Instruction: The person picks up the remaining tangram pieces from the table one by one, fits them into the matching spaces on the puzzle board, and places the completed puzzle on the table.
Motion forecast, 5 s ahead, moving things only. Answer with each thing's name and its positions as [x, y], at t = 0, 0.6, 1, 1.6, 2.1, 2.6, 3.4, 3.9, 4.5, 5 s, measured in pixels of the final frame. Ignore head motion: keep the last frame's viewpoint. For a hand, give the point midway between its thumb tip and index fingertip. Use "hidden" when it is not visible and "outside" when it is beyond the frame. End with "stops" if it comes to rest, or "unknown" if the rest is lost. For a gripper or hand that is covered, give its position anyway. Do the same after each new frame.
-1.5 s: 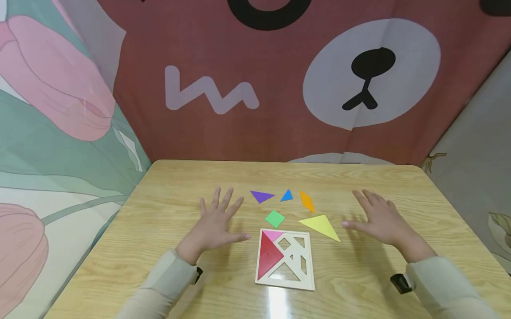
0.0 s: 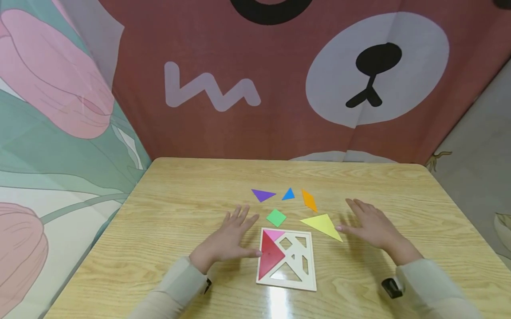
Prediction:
left hand: [262, 234] [267, 239] [269, 243] [272, 246] [273, 250] [274, 252] stops

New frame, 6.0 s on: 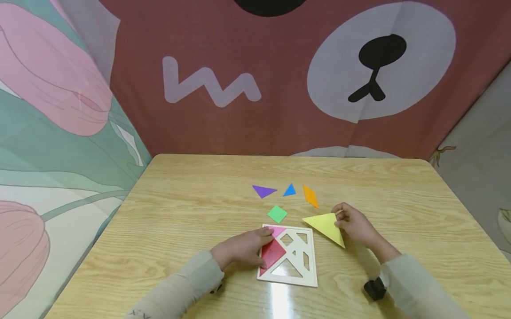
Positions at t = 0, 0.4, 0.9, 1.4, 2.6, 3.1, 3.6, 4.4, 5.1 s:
large yellow triangle tangram piece: [327, 226] [324, 230] [320, 235] [317, 238] [310, 245] [307, 249] [305, 252] [302, 255] [300, 258]
right hand: [337, 217] [333, 222] [328, 226] [324, 228] [317, 236] [315, 239] [312, 241] [309, 245] [307, 248]

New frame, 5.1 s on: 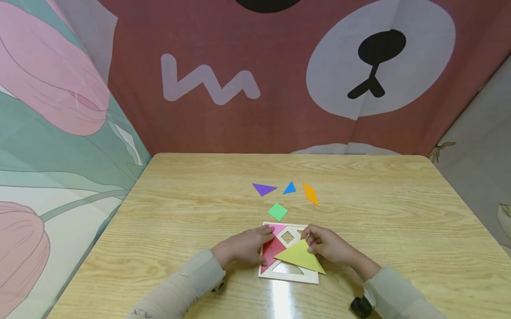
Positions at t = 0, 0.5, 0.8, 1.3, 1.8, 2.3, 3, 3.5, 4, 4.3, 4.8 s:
large yellow triangle tangram piece: [301, 256] [300, 258] [299, 258] [298, 261] [295, 263] [294, 264] [291, 264] [289, 265] stops
right hand: [308, 246] [306, 247] [304, 248] [303, 251] [300, 254] [298, 254] [295, 254] [293, 254] [291, 255] stops

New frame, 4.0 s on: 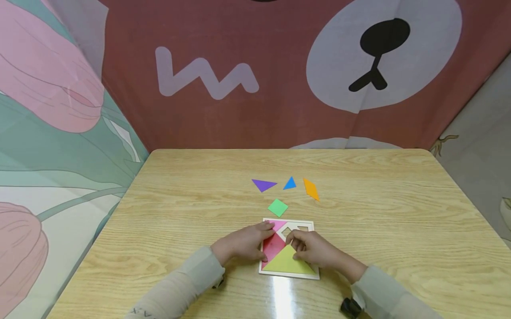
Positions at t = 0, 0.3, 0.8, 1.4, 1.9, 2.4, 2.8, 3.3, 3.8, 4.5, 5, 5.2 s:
right hand: [292, 252] [291, 253] [291, 255] [291, 256] [293, 256] [297, 249] [301, 242] [305, 234] [310, 229] [314, 221] [315, 216] [316, 214]

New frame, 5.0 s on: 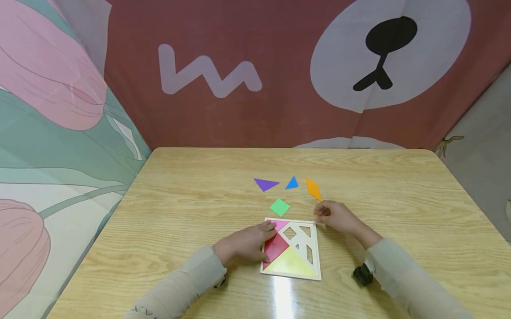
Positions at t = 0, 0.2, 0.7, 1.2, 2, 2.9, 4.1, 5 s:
right hand: [317, 216] [318, 215] [321, 207] [322, 201] [320, 194] stops

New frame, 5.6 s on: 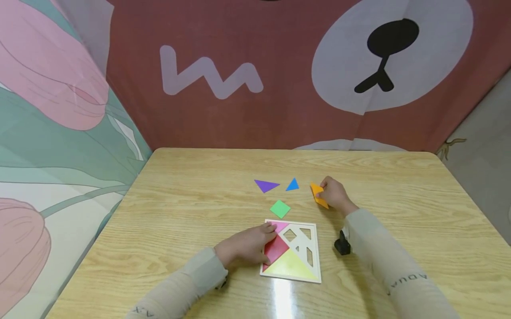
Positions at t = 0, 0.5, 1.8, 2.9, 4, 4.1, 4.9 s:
orange parallelogram tangram piece: [319, 197] [316, 195] [316, 196] [314, 200] [311, 209] [310, 210] [308, 218]
right hand: [321, 192] [319, 190] [317, 189] [312, 189] [311, 198] [310, 199] [308, 207]

